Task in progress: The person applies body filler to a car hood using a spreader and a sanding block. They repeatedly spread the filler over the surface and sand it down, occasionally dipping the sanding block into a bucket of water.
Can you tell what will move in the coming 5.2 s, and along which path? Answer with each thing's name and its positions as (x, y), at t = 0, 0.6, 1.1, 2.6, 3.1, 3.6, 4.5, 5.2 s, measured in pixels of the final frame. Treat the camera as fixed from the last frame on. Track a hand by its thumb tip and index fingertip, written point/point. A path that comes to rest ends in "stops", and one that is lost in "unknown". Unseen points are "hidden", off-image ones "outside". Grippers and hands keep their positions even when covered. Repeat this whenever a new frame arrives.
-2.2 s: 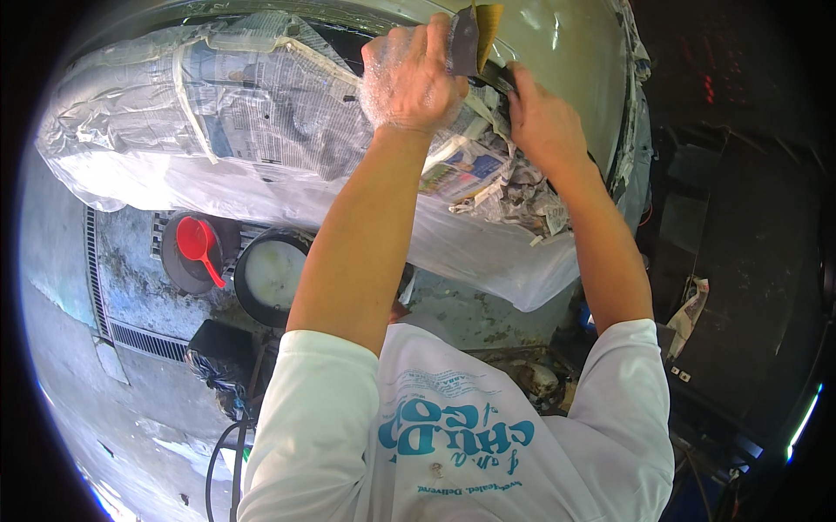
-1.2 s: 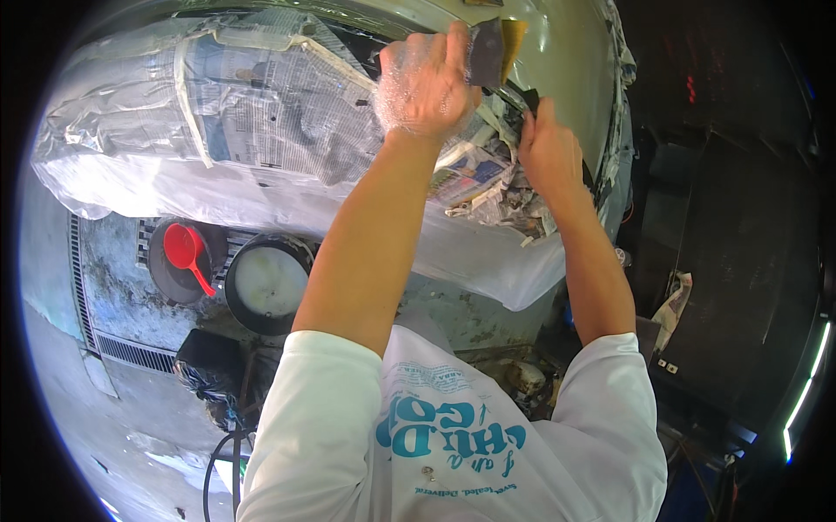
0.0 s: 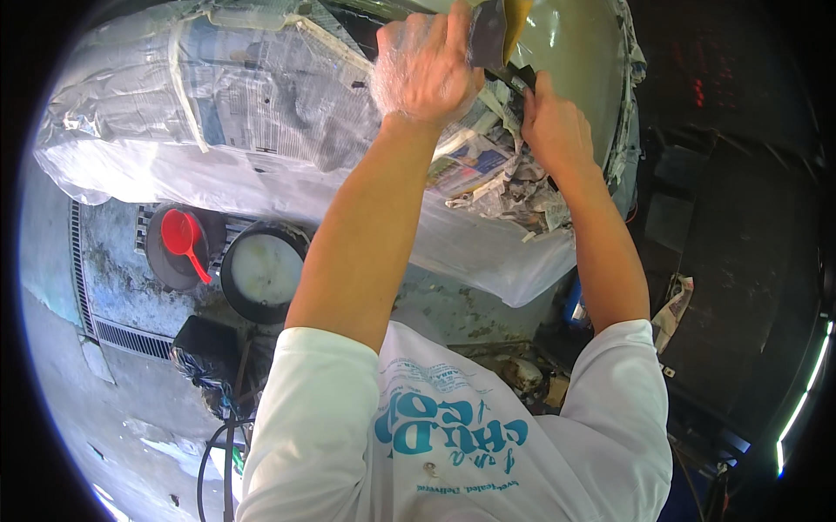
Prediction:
folded black and yellow sandpaper: (496, 31) (478, 33) (474, 39) (481, 41) (485, 32) (476, 39) (509, 34) (520, 27)
metal putty knife with worn handle: (526, 81) (561, 102) (534, 75) (539, 74) (564, 90) (532, 71) (543, 79) (557, 88)
left hand: (462, 57)/(468, 2) (454, 50)/(450, 1) (460, 45)/outside (471, 51)/outside (466, 47)/outside (465, 44)/outside (475, 47)/outside (477, 51)/outside
right hand: (529, 93)/(542, 91) (553, 102)/(564, 109) (532, 89)/(544, 87) (536, 87)/(551, 88) (552, 88)/(559, 91) (527, 81)/(541, 81) (530, 79)/(538, 83) (542, 84)/(550, 93)

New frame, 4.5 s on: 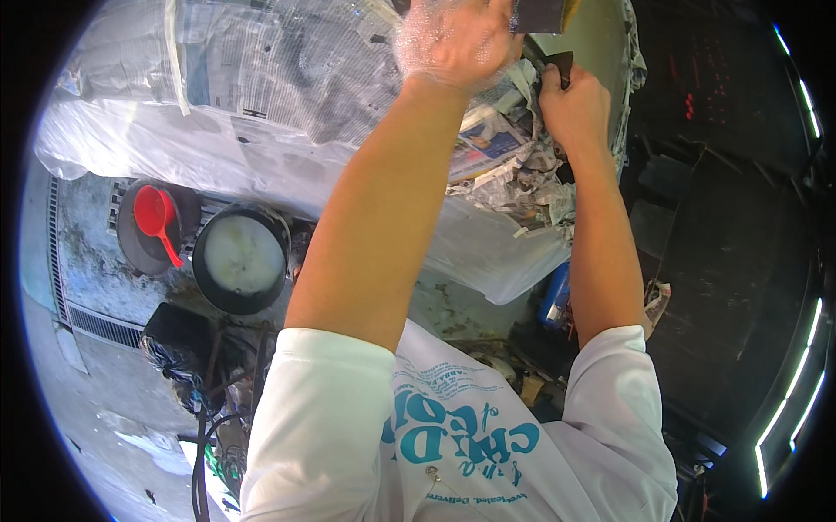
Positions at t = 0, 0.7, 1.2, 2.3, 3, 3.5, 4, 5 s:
folded black and yellow sandpaper: (542, 16) (555, 10) (553, 9) (553, 16) (550, 19) (550, 15) (552, 15) outside
metal putty knife with worn handle: (562, 69) (576, 80) (573, 77) (563, 77) (563, 79) (569, 78) (586, 105) (600, 255)
left hand: (504, 25)/outside (505, 29)/outside (507, 30)/outside (508, 37)/outside (505, 43)/outside (503, 40)/outside (503, 41)/outside (480, 19)/outside
right hand: (550, 67)/(555, 73) (561, 74)/(566, 84) (562, 74)/(567, 85) (551, 72)/(558, 82) (553, 75)/(563, 87) (559, 76)/(568, 84) (568, 91)/(576, 102) (610, 224)/(598, 231)

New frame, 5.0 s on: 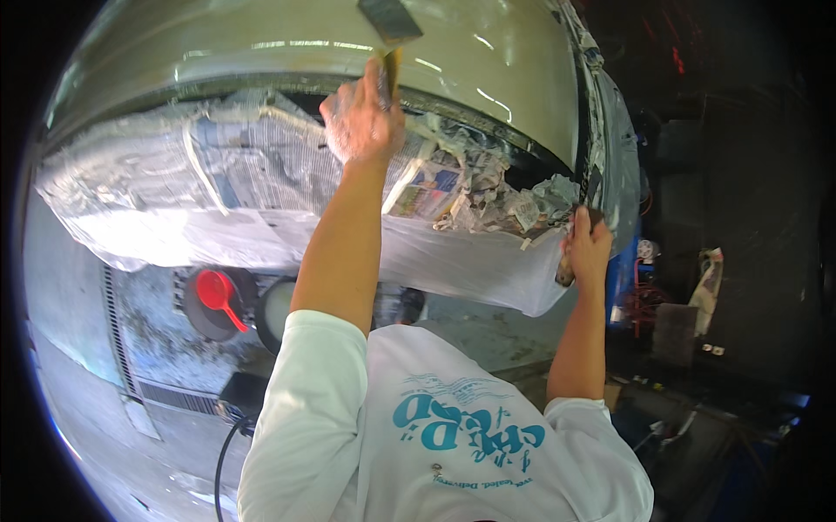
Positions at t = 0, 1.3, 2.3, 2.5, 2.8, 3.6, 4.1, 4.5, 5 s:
folded black and yellow sandpaper: (389, 76) (466, 223) (496, 230) (421, 189) (389, 193) (496, 194) (519, 105) (494, 119) (361, 67)
metal putty knife with worn handle: (579, 241) (522, 281) (519, 280) (471, 228) (450, 219) (547, 289) (561, 342) (565, 337) (553, 220)
left hand: (393, 92)/(373, 58) (492, 236)/(476, 228) (518, 243)/(493, 229) (447, 196)/(430, 210) (420, 197)/(406, 191) (515, 217)/(484, 199) (529, 124)/(497, 108) (506, 129)/(484, 134) (381, 69)/(367, 77)
right hand: (578, 210)/(571, 221) (540, 299)/(552, 261) (630, 341)/(629, 328) (640, 385)/(633, 382) (554, 384)/(556, 386) (549, 293)/(535, 285) (567, 341)/(558, 332) (574, 337)/(564, 323) (544, 231)/(548, 213)

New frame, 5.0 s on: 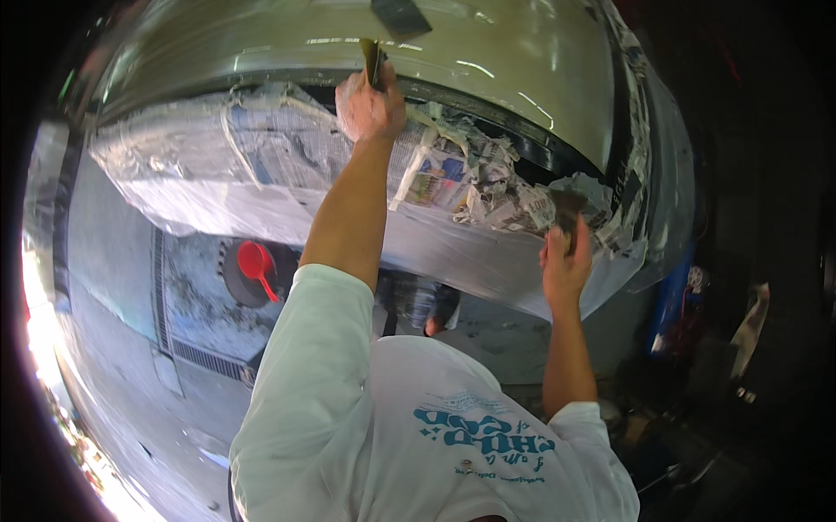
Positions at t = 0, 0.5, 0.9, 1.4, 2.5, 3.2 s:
metal putty knife with worn handle: (567, 219) (526, 116) (523, 117) (517, 114) (538, 129) (526, 122)
left hand: (390, 65)/(382, 73) (386, 57)/(372, 63) (386, 57)/(375, 63) (386, 58)/(375, 62) (383, 57)/(371, 68) (382, 54)/(365, 67)
right hand: (555, 230)/(564, 213) (522, 127)/(530, 102) (520, 126)/(524, 105) (517, 125)/(518, 103) (535, 136)/(541, 117) (525, 131)/(526, 113)

